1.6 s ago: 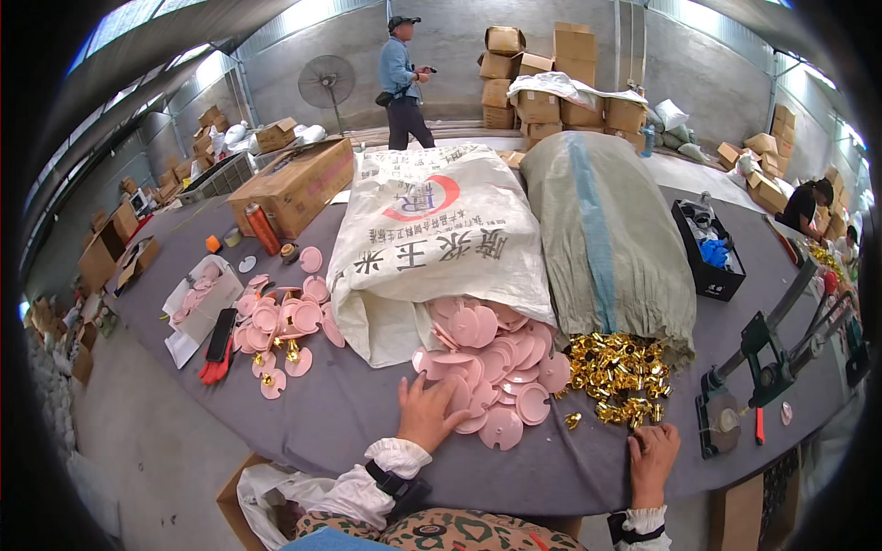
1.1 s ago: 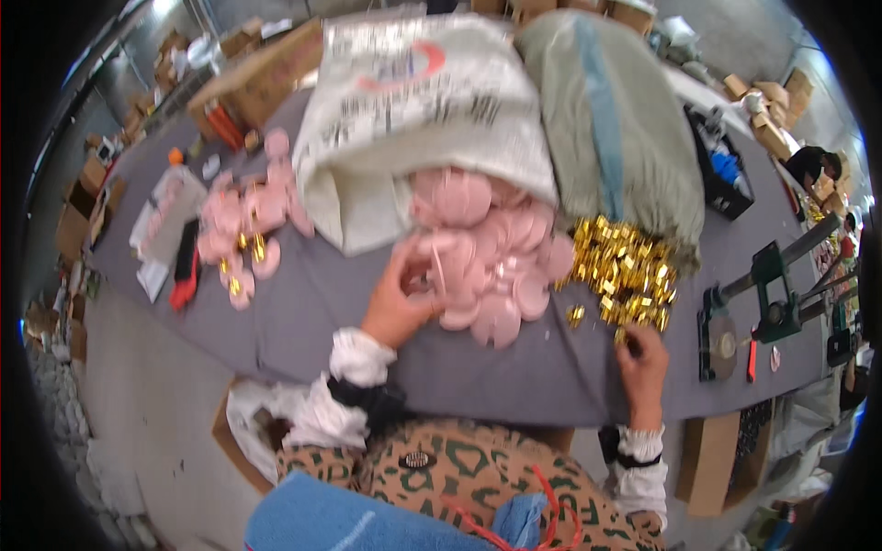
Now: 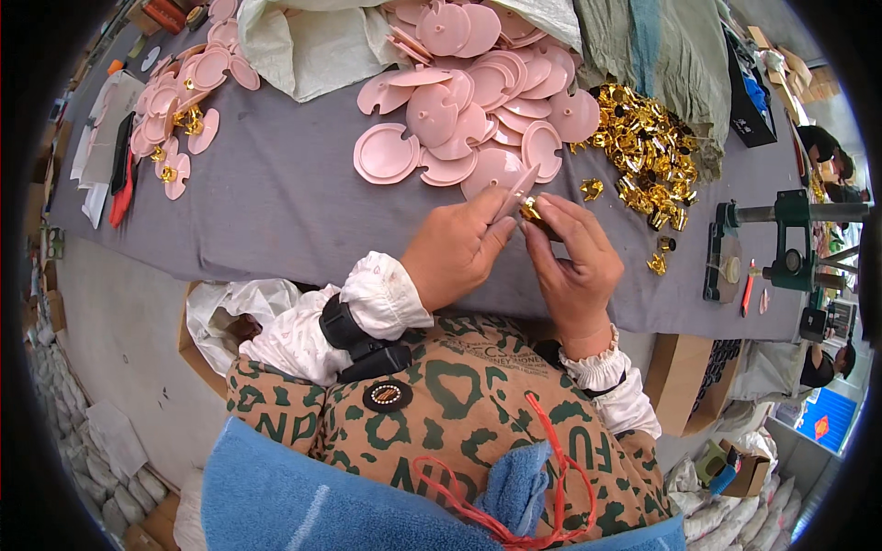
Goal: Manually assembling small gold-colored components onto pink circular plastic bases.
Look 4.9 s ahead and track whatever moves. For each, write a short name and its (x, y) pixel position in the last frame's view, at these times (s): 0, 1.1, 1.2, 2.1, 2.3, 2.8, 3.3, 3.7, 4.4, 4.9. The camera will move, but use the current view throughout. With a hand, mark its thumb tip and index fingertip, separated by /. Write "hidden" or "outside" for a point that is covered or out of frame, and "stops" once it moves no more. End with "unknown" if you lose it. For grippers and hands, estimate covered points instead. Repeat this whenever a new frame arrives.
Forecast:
pink plastic disc: (386, 153) (385, 148) (392, 151) (492, 178) (472, 176) hidden hidden hidden hidden hidden
small gold knob: (591, 190) (603, 191) (608, 198) (502, 192) (481, 196) hidden hidden hidden hidden hidden
pink plastic disc: (383, 94) (383, 94) (383, 94) (383, 94) (383, 94) (383, 94) (367, 105) (440, 129) (517, 182) (512, 180)
small gold knob: (656, 263) (656, 263) (656, 263) (656, 263) (656, 263) (656, 263) (659, 263) (660, 243) (532, 191) (526, 196)
left hand: (507, 221)/(513, 200) (396, 187)/(395, 149) (392, 179)/(391, 149) (485, 208)/(490, 179) (446, 186)/(452, 158) (328, 75)/(315, 56) (365, 104)/(350, 84) (430, 138)/(420, 113) (512, 210)/(514, 190) (501, 210)/(511, 189)
right hand: (529, 225)/(542, 200) (605, 199)/(609, 192) (609, 203)/(612, 189) (502, 210)/(512, 184) (487, 215)/(503, 176) (580, 249)/(585, 229) (641, 264)/(654, 250) (644, 252)/(655, 232) (530, 210)/(544, 190) (538, 197)/(531, 183)

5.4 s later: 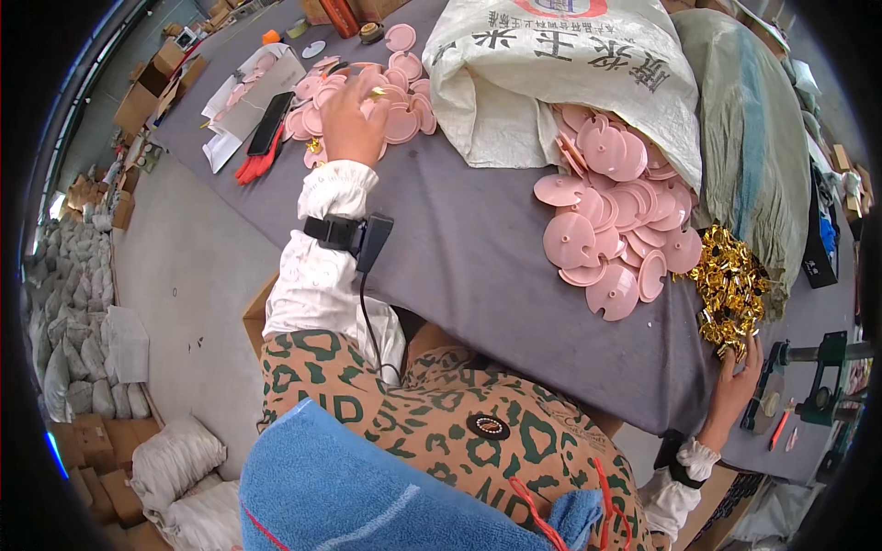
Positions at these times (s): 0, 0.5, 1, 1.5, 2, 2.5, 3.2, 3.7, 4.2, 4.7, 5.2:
small gold knob: (376, 94) (358, 87) hidden hidden hidden hidden hidden hidden hidden hidden hidden
pink plastic disc: (569, 240) (576, 232) (586, 224) (639, 294) (661, 309) (383, 62) hidden hidden hidden hidden hidden
small gold knob: (726, 351) (719, 363) (692, 362) (647, 314) (653, 321) (390, 65) hidden hidden hidden hidden hidden
pink plastic disc: (558, 190) (558, 190) (558, 190) (558, 190) (558, 190) (558, 190) (559, 189) (653, 307) (659, 309) (396, 78) hidden
small gold knob: hidden hidden hidden (740, 362) (740, 362) (739, 360) (721, 354) (680, 328) (662, 324) hidden hidden
left hand: (391, 99)/(379, 86) (565, 252)/(574, 215) (578, 247)/(579, 214) (630, 291)/(631, 278) (632, 324)/(649, 309) (390, 73)/(394, 58) (558, 207)/(547, 173) (639, 307)/(640, 299) (629, 327)/(636, 315) (408, 82)/(398, 64) (585, 237)/(579, 199)
right hand: (731, 353)/(744, 336) (711, 371)/(722, 359) (684, 365)/(699, 350) (646, 324)/(661, 310) (642, 327)/(646, 327) (732, 368)/(742, 350) (716, 360)/(723, 349) (660, 332)/(677, 318) (636, 329)/(651, 309) (702, 326)/(714, 313) (706, 321)/(718, 306)

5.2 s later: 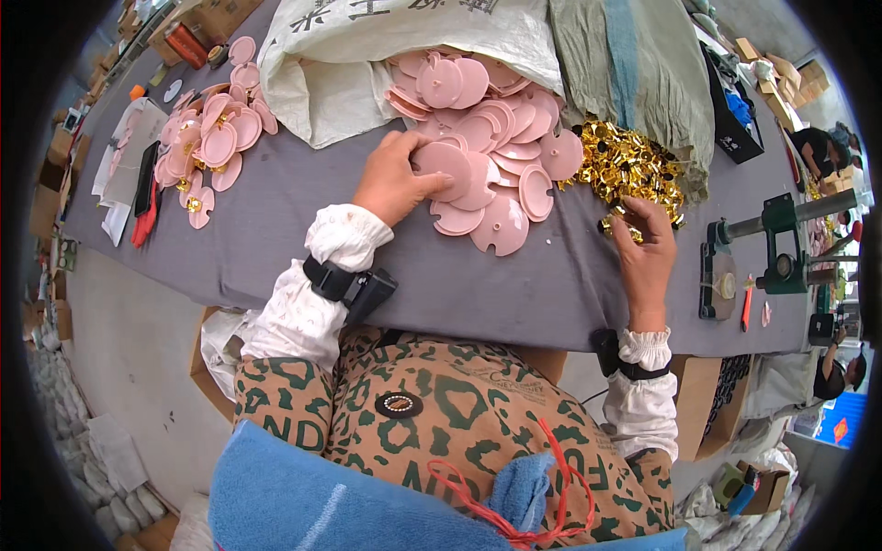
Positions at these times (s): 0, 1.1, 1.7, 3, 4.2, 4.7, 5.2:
pink plastic disc: (441, 171) (523, 209) (323, 122) hidden hidden hidden hidden
small gold knob: (615, 219) (533, 226) (337, 133) (250, 92) hidden hidden hidden
pink plastic disc: hidden (442, 156) (442, 156) (504, 223) hidden (272, 177) (272, 177)
small gold knob: hidden hidden (599, 210) (531, 234) hidden (265, 171) (265, 171)
pink plastic disc: hidden hidden hidden (527, 260) (527, 260) (539, 272) (549, 255)
small gold knob: hidden hidden hidden hidden (645, 231) (609, 246) (558, 258)
left hand: (447, 181)/(431, 145) (520, 229)/(518, 222) (325, 141)/(323, 143) (497, 224)/(505, 185) (480, 271)/(503, 228) (506, 296)/(546, 261) (539, 253)/(545, 223)
right hand: (615, 222)/(623, 202) (538, 242)/(552, 216) (592, 227)/(599, 201) (532, 249)/(544, 222) (641, 239)/(645, 231) (608, 253)/(612, 232) (562, 275)/(568, 255)

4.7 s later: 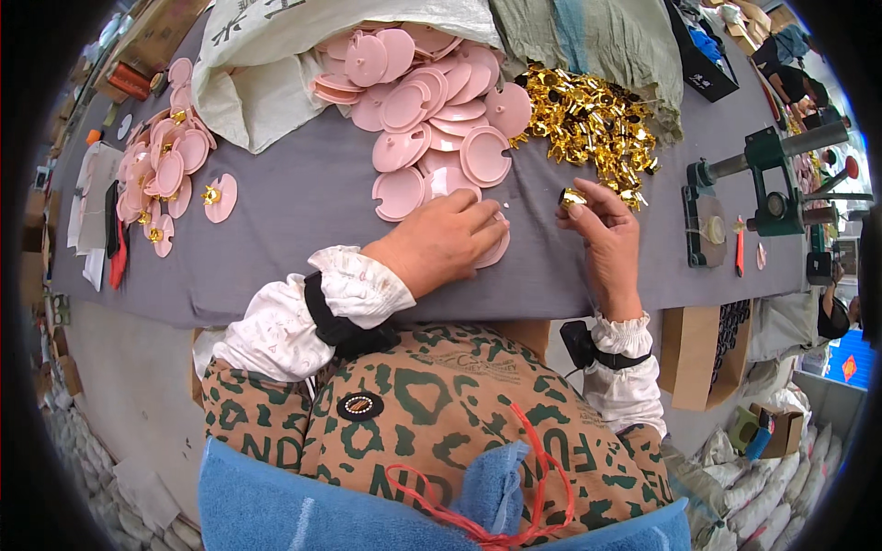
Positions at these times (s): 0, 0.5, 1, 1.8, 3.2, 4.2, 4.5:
pink plastic disc: (485, 240) (476, 221) (461, 234) (173, 147) hidden hidden hidden
small gold knob: (572, 200) (509, 221) (505, 229) (206, 122) hidden hidden hidden
pink plastic disc: hidden hidden hidden (454, 198) (439, 205) (500, 167) (195, 122)
small gold knob: hidden hidden hidden hidden (599, 209) (515, 179) (215, 120)
left hand: (467, 269)/(504, 225) (481, 219)/(493, 185) (484, 275)/(490, 191) (227, 151)/(198, 122) (472, 198)/(478, 165) (488, 198)/(494, 178) (202, 139)/(197, 139)
right hand: (571, 208)/(574, 184) (517, 239)/(518, 216) (506, 245)/(508, 218) (511, 230)/(515, 185) (599, 220)/(606, 197) (505, 196)/(518, 169) (577, 210)/(583, 185)

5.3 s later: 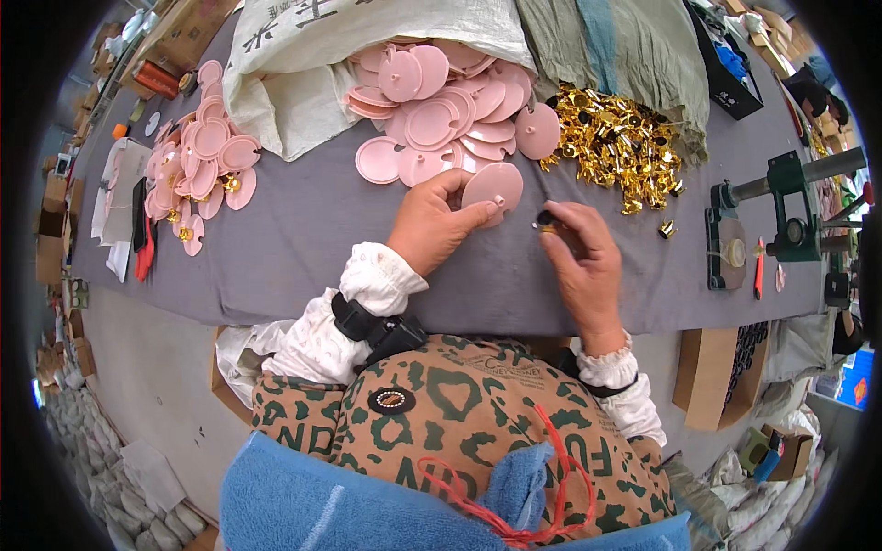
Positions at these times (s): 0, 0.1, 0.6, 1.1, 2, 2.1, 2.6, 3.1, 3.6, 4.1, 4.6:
pink plastic disc: (492, 194) (501, 195) (525, 207) (420, 189) hidden hidden hidden hidden hidden hidden hidden
small gold knob: (546, 220) (528, 221) (531, 223) (434, 203) hidden hidden hidden hidden hidden hidden hidden
pink plastic disc: hidden hidden hidden (424, 126) (435, 157) (441, 157) (422, 167) (469, 187) (490, 233) (493, 242) (380, 254)
small gold knob: hidden hidden hidden hidden (634, 201) (640, 209) (619, 225) (604, 226) (533, 231) (517, 248) (408, 254)
left hand: (498, 213)/(494, 194) (504, 216)/(500, 199) (507, 235)/(512, 217) (406, 205)/(405, 199) (433, 196)/(428, 170) (455, 207)/(440, 178) (442, 194)/(438, 137) (480, 205)/(472, 140) (497, 209)/(511, 191) (504, 262)/(506, 199) (238, 141)/(207, 111)
right hand: (546, 238)/(555, 205) (532, 237)/(540, 206) (535, 234)/(539, 216) (509, 243)/(507, 226) (630, 213)/(636, 198) (631, 217)/(637, 203) (629, 239)/(626, 220) (599, 233)/(601, 211) (531, 252)/(532, 229) (523, 262)/(527, 228) (673, 241)/(678, 223)

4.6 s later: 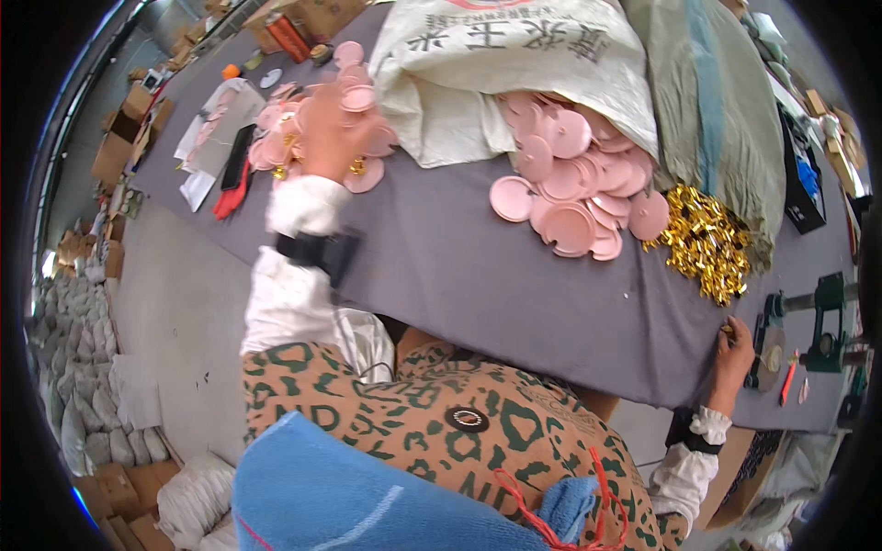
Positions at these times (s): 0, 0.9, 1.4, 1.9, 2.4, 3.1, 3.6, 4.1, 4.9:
pink plastic disc: (528, 285) (331, 249) (331, 249) (331, 249) (324, 228) hidden hidden hidden hidden
small gold knob: (522, 290) (324, 244) hidden hidden hidden hidden hidden hidden hidden
pink plastic disc: (513, 197) (540, 223) (585, 269) (521, 249) hidden hidden hidden hidden hidden
small gold knob: (726, 328) (623, 288) (600, 282) (528, 271) hidden hidden hidden hidden hidden
pink plastic disc: (566, 227) (566, 227) (566, 227) (566, 227) (566, 227) (566, 227) (608, 252) (624, 271) (345, 89)
small gold knob: hidden hidden hidden hidden hidden (684, 273) (676, 288) (634, 283) (357, 98)
left hand: (376, 130)/(354, 89) (527, 222)/(530, 221) (579, 281)/(584, 265) (506, 261)/(507, 247) (327, 223)/(321, 196) (513, 224)/(532, 189) (607, 253)/(607, 242) (617, 287)/(618, 276) (376, 95)/(360, 74)
right hand: (723, 334)/(732, 318) (615, 304)/(629, 271) (596, 293)/(609, 273) (577, 294)/(581, 267) (639, 317)/(640, 299) (685, 281)/(688, 275) (674, 301)/(684, 281) (629, 299)/(641, 283) (691, 315)/(702, 302)

